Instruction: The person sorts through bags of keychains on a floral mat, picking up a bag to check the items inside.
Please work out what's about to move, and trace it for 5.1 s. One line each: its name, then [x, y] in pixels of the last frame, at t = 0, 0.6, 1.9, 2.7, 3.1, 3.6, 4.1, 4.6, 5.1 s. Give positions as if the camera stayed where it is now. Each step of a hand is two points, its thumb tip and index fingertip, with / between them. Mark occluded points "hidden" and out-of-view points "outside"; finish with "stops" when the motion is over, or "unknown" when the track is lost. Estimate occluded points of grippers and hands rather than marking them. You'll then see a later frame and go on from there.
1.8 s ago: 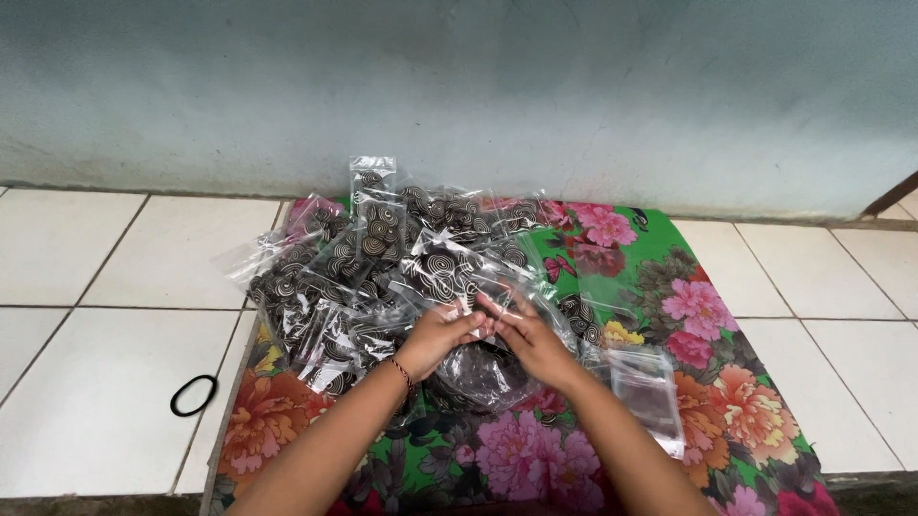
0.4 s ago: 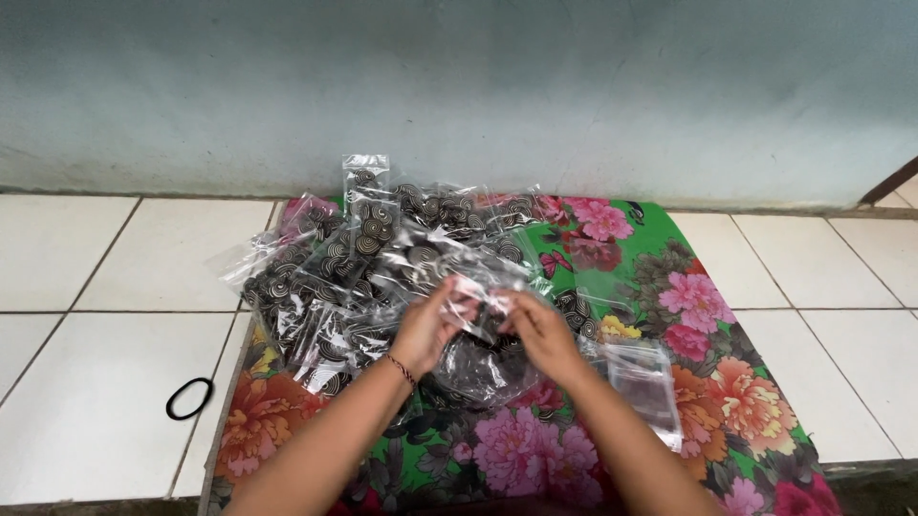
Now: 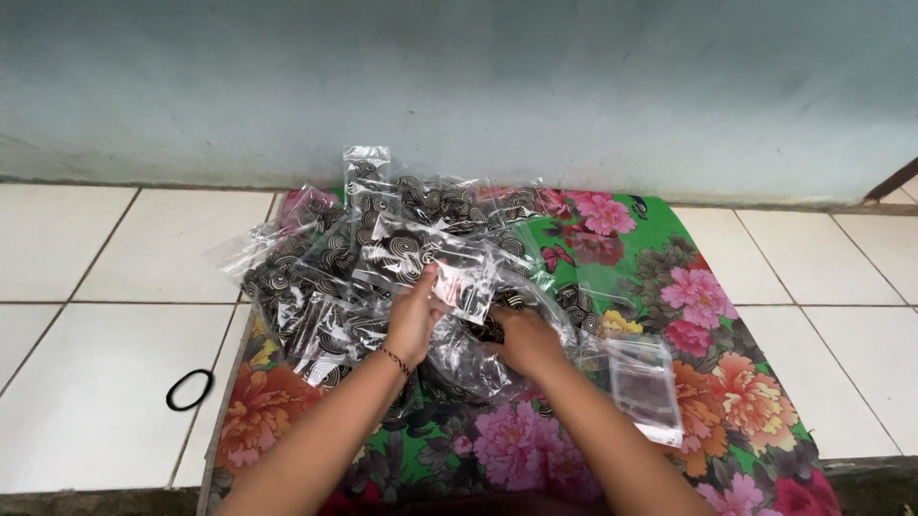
right hand: [483, 351]/[489, 313] [482, 346]/[487, 335] [493, 308]/[495, 301] [516, 284]/[512, 289] [516, 286]/[509, 293] [519, 283]/[515, 286] [499, 354]/[498, 340] [514, 353]/[506, 347] [505, 355]/[501, 351]

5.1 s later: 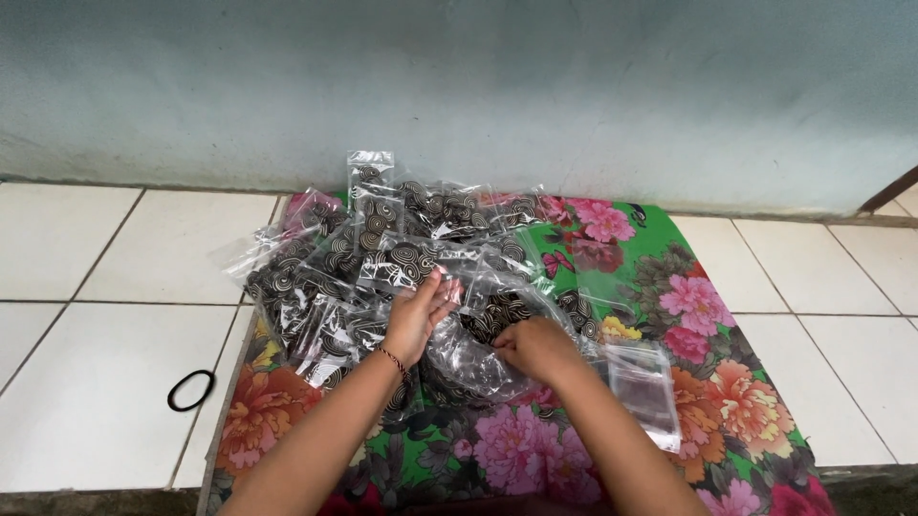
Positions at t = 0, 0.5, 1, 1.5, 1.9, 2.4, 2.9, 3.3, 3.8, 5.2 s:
small clear zip bag of spiral pieces: [427, 271] [428, 271] [428, 270] [429, 270] [433, 278] [431, 277] [431, 278] [431, 281] [432, 281] [448, 280]
small dark spiral disc: hidden [504, 318] [512, 296] [495, 292] [479, 304] [475, 298] [479, 299] hidden hidden hidden
dark spiral disc: hidden hidden hidden hidden hidden hidden hidden [487, 327] [488, 307] [480, 315]
left hand: [435, 273]/[444, 275] [436, 274]/[444, 272] [441, 278]/[446, 278] [446, 280]/[448, 277] [443, 278]/[449, 272] [461, 280]/[432, 271] [466, 293]/[432, 272] [471, 296]/[433, 273] [469, 296]/[433, 273] [460, 298]/[456, 292]
right hand: [505, 359]/[501, 356] [504, 333]/[500, 327] [519, 307]/[519, 290] [506, 306]/[506, 292] [486, 311]/[485, 299] [488, 305]/[488, 296] [504, 299]/[498, 294] [487, 343]/[486, 320] [495, 319]/[497, 305] [482, 323]/[489, 316]

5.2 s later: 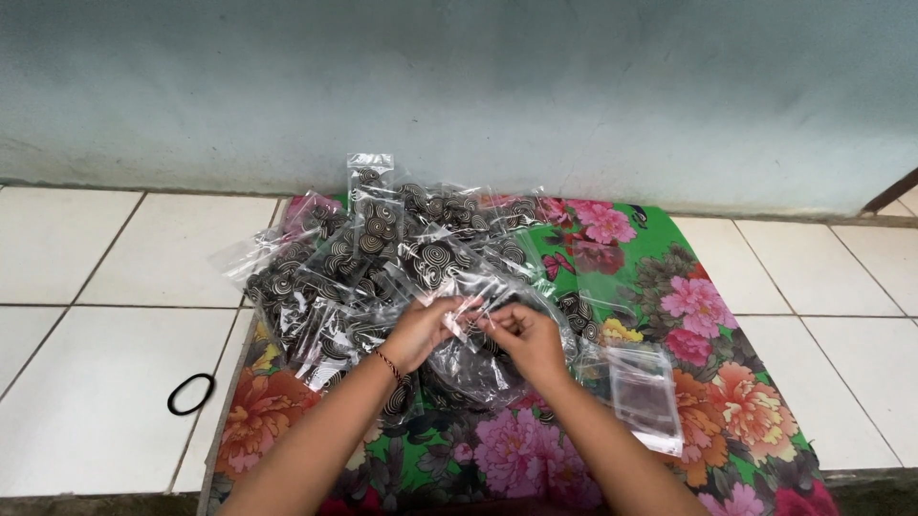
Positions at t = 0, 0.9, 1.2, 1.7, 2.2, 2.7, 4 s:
dark spiral disc: [480, 317] [478, 303] [481, 303] [479, 297] [484, 298] hidden hidden
left hand: [460, 300]/[457, 294] [469, 304]/[461, 294] [471, 304]/[460, 294] [475, 307]/[464, 299] [476, 309]/[457, 298] [482, 312]/[470, 299] [488, 321]/[478, 300]
right hand: [482, 325]/[489, 318] [486, 321]/[486, 305] [484, 321]/[486, 291] [495, 318]/[488, 290] [504, 320]/[500, 294] [507, 307]/[512, 292] [500, 317]/[486, 288]

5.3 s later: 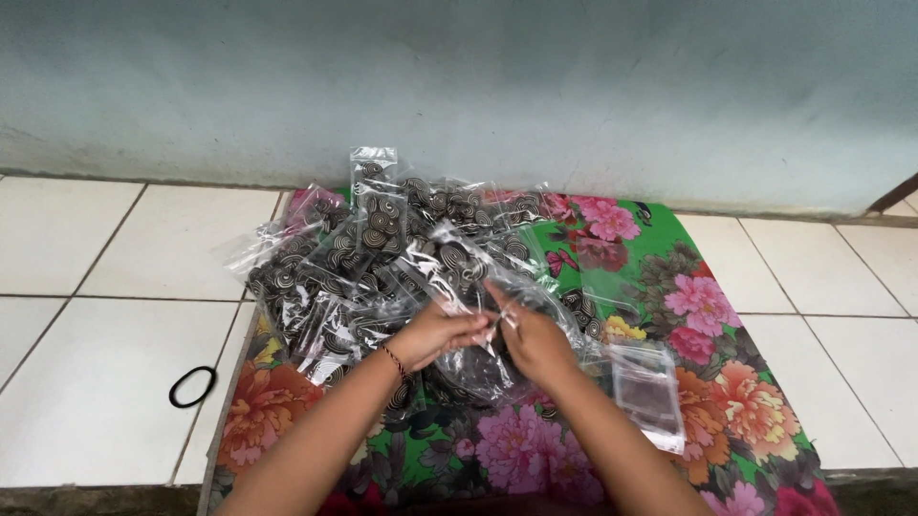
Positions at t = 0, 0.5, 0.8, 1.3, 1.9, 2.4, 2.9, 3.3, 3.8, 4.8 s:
small clear zip bag of spiral pieces: [462, 281] [437, 265] [433, 265] [430, 264] [429, 266] [432, 267] [439, 271] [441, 271] [438, 266] [460, 269]
large dark spiral disc: hidden hidden [499, 318] [514, 296] [496, 292] [484, 298] [488, 301] [487, 297] [483, 300] [478, 298]
left hand: [485, 318]/[483, 299] [466, 290]/[456, 277] [467, 288]/[459, 281] [464, 289]/[457, 278] [468, 291]/[465, 287] [469, 294]/[455, 279] [474, 310]/[460, 271] [472, 303]/[456, 275] [469, 292]/[456, 281] [473, 290]/[474, 284]
right hand: [506, 323]/[483, 287] [490, 338]/[489, 321] [499, 327]/[497, 310] [536, 297]/[541, 296] [521, 293]/[516, 287] [500, 312]/[505, 294] [507, 308]/[499, 293] [512, 304]/[503, 291] [506, 309]/[499, 295] [498, 314]/[493, 292]

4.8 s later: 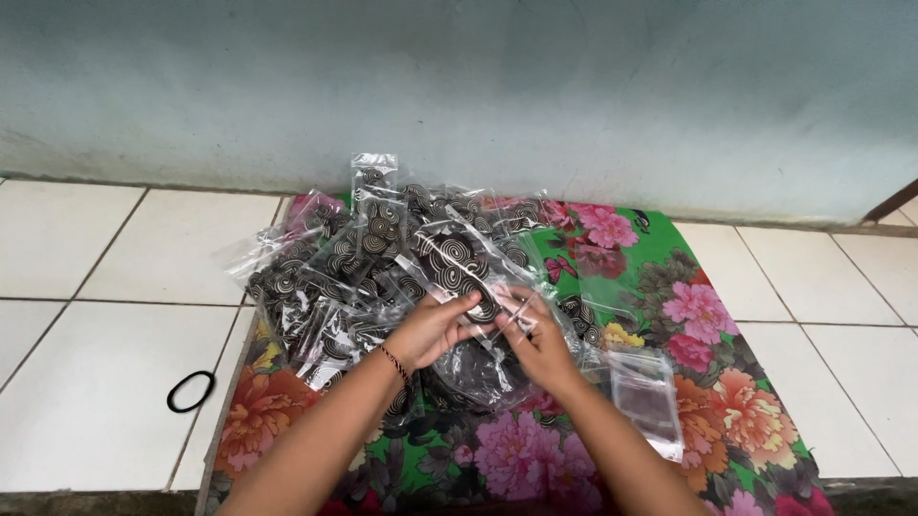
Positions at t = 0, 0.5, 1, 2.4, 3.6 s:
small clear zip bag of spiral pieces: [463, 275] [469, 284] [458, 285] [428, 278] [422, 276]
large dark spiral disc: [480, 304] [477, 299] [465, 300] [439, 293] [434, 293]
left hand: [476, 296]/[476, 291] [469, 283]/[474, 295] [473, 271]/[476, 287] [432, 278]/[438, 279] [435, 277]/[439, 283]
right hand: [500, 320]/[496, 298] [507, 315]/[496, 301] [504, 319]/[488, 307] [475, 326]/[488, 302] [480, 306]/[485, 306]

